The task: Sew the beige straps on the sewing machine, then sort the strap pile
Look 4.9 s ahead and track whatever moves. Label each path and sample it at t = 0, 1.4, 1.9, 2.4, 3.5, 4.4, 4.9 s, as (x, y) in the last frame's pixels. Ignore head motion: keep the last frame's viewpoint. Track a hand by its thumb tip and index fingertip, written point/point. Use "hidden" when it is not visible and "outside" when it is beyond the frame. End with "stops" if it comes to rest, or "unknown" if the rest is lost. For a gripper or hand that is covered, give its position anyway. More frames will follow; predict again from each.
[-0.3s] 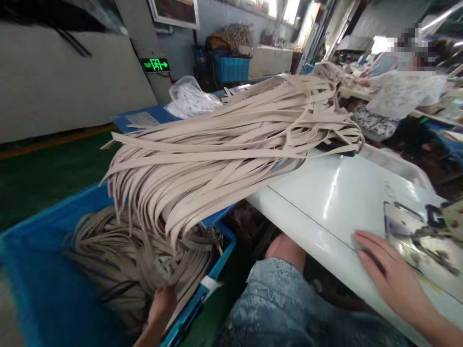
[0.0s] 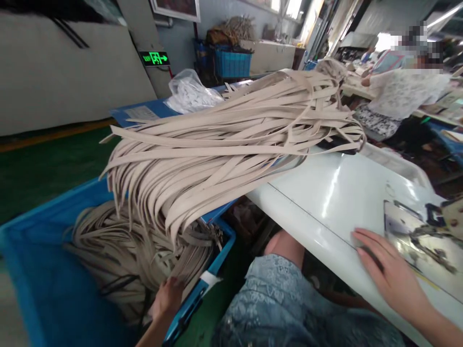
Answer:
beige strap: hidden (345, 305) outside outside (462, 291) (408, 284) (402, 273)
right hand: (359, 253)/(352, 237) outside outside/(437, 290) outside/(411, 321) (460, 318)/(409, 301) (455, 318)/(381, 296) (404, 282)/(399, 276)

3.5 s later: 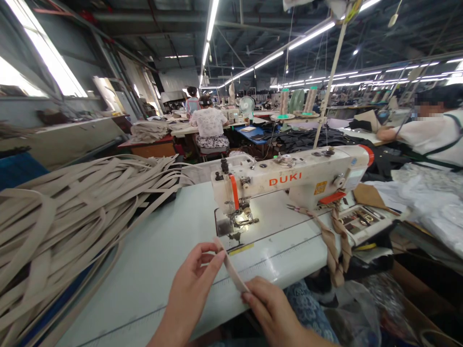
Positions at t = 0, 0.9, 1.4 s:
beige strap: (234, 274) (244, 277) (243, 269)
left hand: (226, 252)/(221, 253) (232, 251)/(238, 245) (233, 243)/(241, 234)
right hand: (243, 295)/(237, 307) (251, 288)/(238, 316) (248, 274)/(235, 282)

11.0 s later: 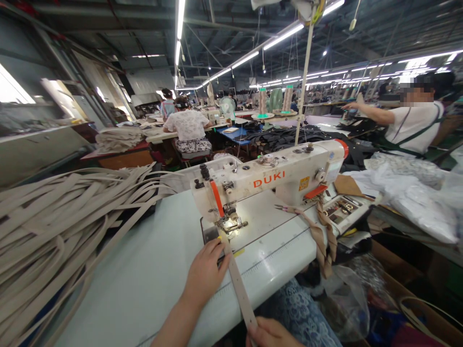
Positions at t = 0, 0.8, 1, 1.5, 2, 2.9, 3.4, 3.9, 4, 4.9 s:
beige strap: (237, 281) (230, 258) (228, 250) (226, 242) (223, 232) (225, 234) (225, 232) (224, 232) (225, 231) (181, 223)
left hand: (228, 253)/(227, 246) (228, 253)/(228, 246) (228, 253)/(227, 246) (225, 249)/(226, 246) (222, 243)/(226, 240) (222, 236)/(225, 235) (222, 236)/(225, 234) (216, 218)/(222, 218) (218, 217)/(224, 217) (216, 241)/(224, 237)
right hand: (251, 320)/outside (246, 285)/(243, 291) (241, 269)/(236, 269) (234, 251)/(234, 252) (230, 240)/(229, 239) (229, 238)/(231, 240) (229, 237)/(231, 239) (232, 234)/(233, 237) (232, 234)/(233, 236) (228, 240)/(228, 240)

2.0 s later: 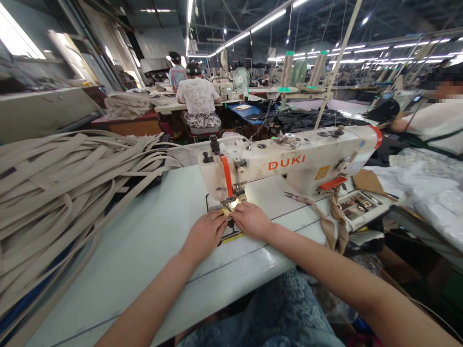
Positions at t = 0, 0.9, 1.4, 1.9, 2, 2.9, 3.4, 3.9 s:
beige strap: (227, 211) (229, 213) (229, 212) (229, 211) (229, 210) (186, 197) stops
left hand: (226, 222)/(230, 219) (226, 215)/(229, 214) (226, 215)/(229, 213) (221, 196)/(228, 197) (223, 196)/(229, 196) (219, 218)/(228, 216) (218, 218)/(226, 214) (218, 216)/(227, 213)

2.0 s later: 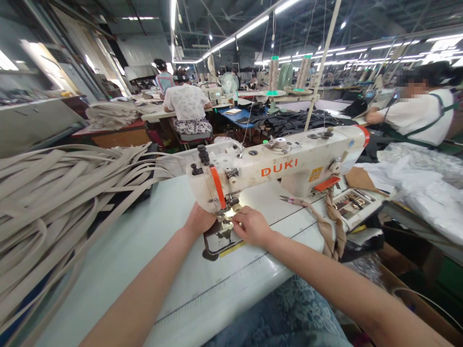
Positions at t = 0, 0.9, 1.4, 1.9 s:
beige strap: (225, 220) (178, 210) stops
left hand: (218, 205)/(224, 205) (215, 230)/(224, 226) (214, 229)/(223, 224) (213, 226)/(223, 222)

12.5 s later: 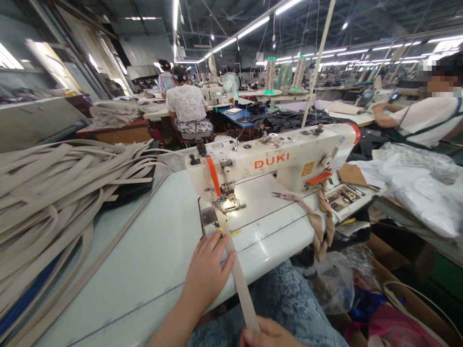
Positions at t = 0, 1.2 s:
beige strap: (236, 270) (228, 244)
left hand: (232, 251)/(229, 236) (227, 241)/(226, 229)

